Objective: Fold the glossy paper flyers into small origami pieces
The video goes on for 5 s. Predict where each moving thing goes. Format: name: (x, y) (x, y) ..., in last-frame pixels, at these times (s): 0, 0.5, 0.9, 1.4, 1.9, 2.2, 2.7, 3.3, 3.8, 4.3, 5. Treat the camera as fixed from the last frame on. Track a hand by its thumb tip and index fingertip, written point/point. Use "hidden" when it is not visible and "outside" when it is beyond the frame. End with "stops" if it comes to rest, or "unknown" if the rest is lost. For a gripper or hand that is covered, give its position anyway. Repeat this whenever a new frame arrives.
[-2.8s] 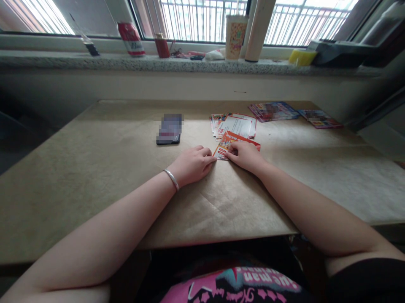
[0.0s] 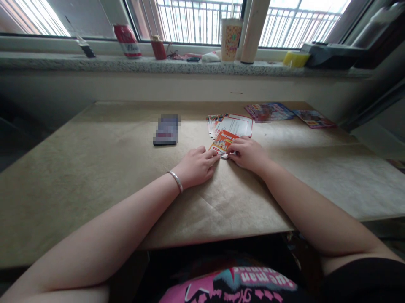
left hand: (215, 167)/(220, 159) (213, 166)/(219, 158) (212, 164)/(217, 159) (210, 164)/(216, 161) (209, 165)/(216, 160) (212, 166)/(217, 159) (216, 167)/(221, 157) (211, 166)/(215, 159) (201, 166)/(207, 166) (207, 166)/(212, 159) (210, 167)/(212, 162)
right hand: (229, 155)/(228, 156) (224, 158)/(219, 159) (223, 155)/(220, 159) (231, 151)/(226, 157) (244, 149)/(238, 152) (246, 148)/(241, 151) (248, 148)/(242, 152) (249, 148)/(242, 151) (249, 148)/(243, 151) (245, 148)/(239, 148) (224, 158)/(216, 158)

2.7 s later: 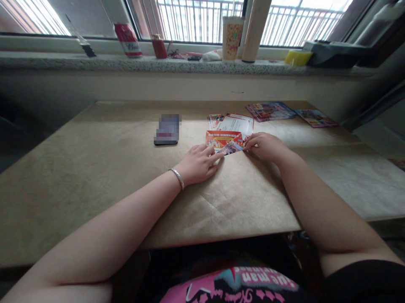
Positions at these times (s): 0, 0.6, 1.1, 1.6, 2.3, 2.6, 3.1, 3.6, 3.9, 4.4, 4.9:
orange glossy paper flyer: (225, 143) (224, 143) (225, 143) (225, 144) (222, 141) (222, 142) (223, 143) (223, 143) (224, 144) (225, 144) (217, 146)
left hand: (218, 166)/(223, 156) (212, 165)/(217, 159) (202, 165)/(208, 166) (208, 166)/(214, 159) (211, 167)/(214, 161) (211, 166)/(215, 161) (210, 167)/(214, 162) (209, 166)/(213, 163) (207, 163)/(207, 165) (205, 162)/(204, 166) (210, 165)/(212, 169)
right hand: (250, 147)/(243, 151) (251, 148)/(244, 150) (251, 147)/(244, 150) (247, 147)/(240, 147) (226, 157)/(217, 158) (234, 157)/(222, 157) (241, 154)/(227, 156) (251, 151)/(238, 153) (254, 149)/(242, 151) (255, 149)/(247, 151) (235, 150)/(231, 148)

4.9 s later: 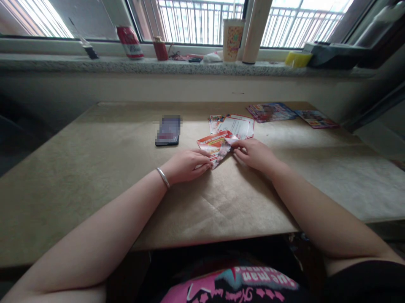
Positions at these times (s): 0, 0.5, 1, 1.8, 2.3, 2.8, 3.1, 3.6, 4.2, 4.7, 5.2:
orange glossy paper flyer: (218, 147) (217, 150) (215, 154) (214, 157) (213, 157) (214, 157) (214, 156) (213, 157) (212, 157) (210, 155) (209, 156)
left hand: (210, 166)/(213, 170) (207, 165)/(211, 152) (212, 172)/(215, 163) (212, 180)/(217, 160) (214, 174)/(217, 159) (212, 178)/(216, 159) (213, 170)/(215, 158) (211, 172)/(211, 161) (210, 158)/(207, 162) (205, 156)/(204, 156) (204, 154)/(201, 156)
right hand: (236, 151)/(232, 149) (223, 159)/(224, 145) (228, 158)/(221, 147) (228, 160)/(218, 156) (228, 166)/(219, 160) (228, 168)/(218, 158) (227, 168)/(218, 158) (225, 166)/(219, 164) (224, 165)/(220, 167) (225, 162)/(220, 160) (221, 161)/(215, 160)

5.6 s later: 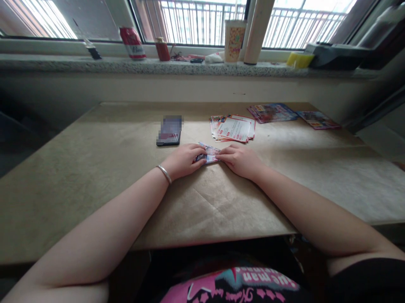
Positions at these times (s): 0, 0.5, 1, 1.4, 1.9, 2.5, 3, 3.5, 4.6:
orange glossy paper flyer: (209, 155) (210, 154) (210, 149) (207, 148) stops
left hand: (206, 160)/(208, 156) (209, 163)/(207, 160) (207, 159)/(214, 157) (211, 162)/(214, 156) (218, 167)/(218, 156) (219, 169)/(219, 156) (221, 170)/(219, 154) (221, 169)/(224, 154) (221, 170)/(224, 154)
right hand: (222, 160)/(215, 159) (222, 159)/(218, 159) (223, 157)/(218, 157) (225, 158)/(221, 158) (225, 157)/(221, 158) (235, 157)/(229, 158) (236, 157)/(232, 158) (238, 157)/(234, 158) (241, 157)/(235, 159)

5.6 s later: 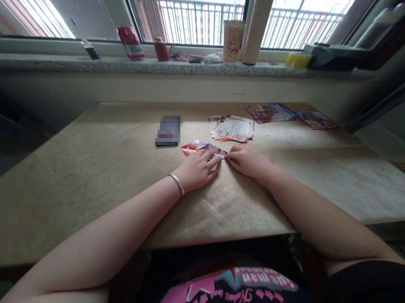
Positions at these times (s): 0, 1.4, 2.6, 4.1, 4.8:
orange glossy paper flyer: (205, 148) (207, 144) (208, 147) (211, 148) (215, 154)
left hand: (218, 172)/(221, 158) (217, 169)/(220, 157) (197, 161)/(194, 161) (209, 158)/(207, 156) (214, 156)/(211, 157)

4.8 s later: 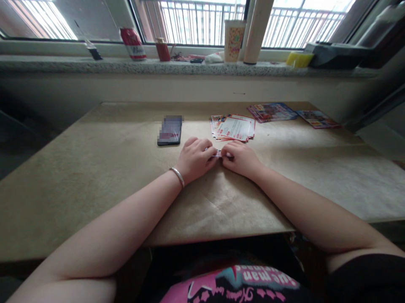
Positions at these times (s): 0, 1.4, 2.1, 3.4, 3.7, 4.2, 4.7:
left hand: (216, 155)/(213, 156) (210, 151)/(206, 154) (215, 153)/(211, 154) (209, 154)/(211, 155) (206, 155)/(208, 156) (201, 149)/(200, 146) (206, 151)/(203, 153)
right hand: (225, 158)/(223, 159) (238, 158)/(239, 158) (226, 156)/(228, 157) (228, 156)/(228, 159) (230, 156)/(231, 159) (238, 151)/(239, 153) (234, 156)/(236, 158)

